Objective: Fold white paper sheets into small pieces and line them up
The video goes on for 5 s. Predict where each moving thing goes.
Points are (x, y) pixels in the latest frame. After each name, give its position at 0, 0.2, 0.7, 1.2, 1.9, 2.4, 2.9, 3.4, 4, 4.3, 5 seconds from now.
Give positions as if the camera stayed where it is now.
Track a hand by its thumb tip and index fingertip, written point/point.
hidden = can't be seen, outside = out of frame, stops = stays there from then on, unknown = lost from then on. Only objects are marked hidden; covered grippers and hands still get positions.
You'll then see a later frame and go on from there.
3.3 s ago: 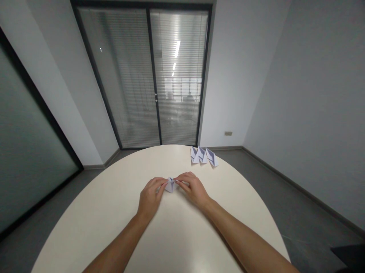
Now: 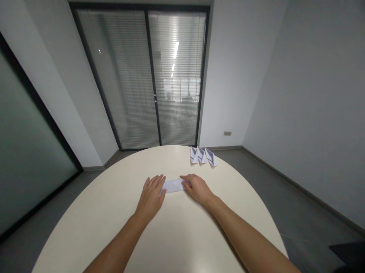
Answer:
white origami paper: (173, 186) (173, 184) (172, 181) (172, 181) (165, 177) (175, 167) (182, 154) (187, 157) stops
left hand: (163, 188)/(166, 178) (164, 191)/(165, 176) (168, 193)/(168, 182) (167, 194)/(166, 181) (162, 195)/(162, 183) (160, 196)/(160, 186) (163, 192)/(163, 183) (166, 194)/(165, 184) (171, 202)/(170, 187) (171, 202)/(170, 186) unknown
right hand: (184, 182)/(180, 178) (185, 183)/(180, 178) (179, 191)/(173, 182) (183, 187)/(183, 178) (184, 179)/(178, 177) (179, 180)/(177, 181) (179, 164)/(177, 165) (181, 169)/(178, 167) (182, 197)/(184, 181) unknown

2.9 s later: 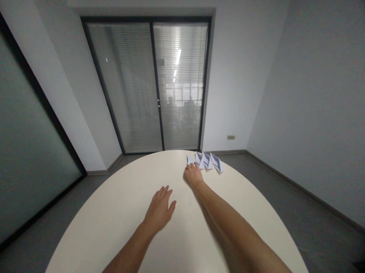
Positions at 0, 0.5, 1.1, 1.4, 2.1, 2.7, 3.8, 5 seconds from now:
white origami paper: (190, 161) (196, 164) (196, 164) (196, 164) (195, 163) (194, 162) (176, 197) (180, 194)
left hand: (173, 201)/(172, 191) (176, 203)/(175, 192) (182, 212)/(180, 195) (182, 211)/(180, 195) unknown
right hand: (187, 171)/(186, 172) (190, 177)/(187, 175) (193, 207)/(194, 190) unknown

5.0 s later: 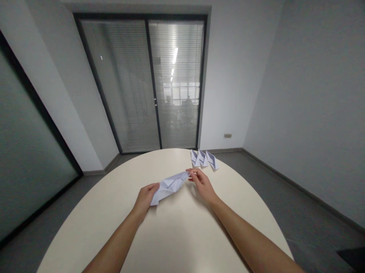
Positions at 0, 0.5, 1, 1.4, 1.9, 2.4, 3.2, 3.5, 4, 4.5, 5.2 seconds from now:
white origami paper: (170, 187) (173, 192) (175, 190) (176, 194) (172, 189) (177, 180) (165, 178) (164, 177) (164, 188) (159, 192) (165, 209)
left hand: (161, 184)/(163, 186) (162, 185)/(164, 185) (167, 193)/(167, 180) (164, 188)/(166, 187) (158, 180)/(159, 184) (160, 180)/(162, 183) (155, 179)/(155, 181) (152, 179)/(152, 180) (138, 182)/(138, 183) (151, 187)/(151, 178) (167, 203)/(169, 192)
right hand: (192, 173)/(187, 173) (189, 182)/(187, 177) (186, 179)/(187, 179) (185, 177)/(185, 179) (183, 183)/(186, 179) (193, 169)/(188, 168) (174, 194)/(176, 179) (181, 190)/(178, 189) (183, 206)/(176, 205) (178, 215)/(167, 215) (168, 219)/(164, 199)

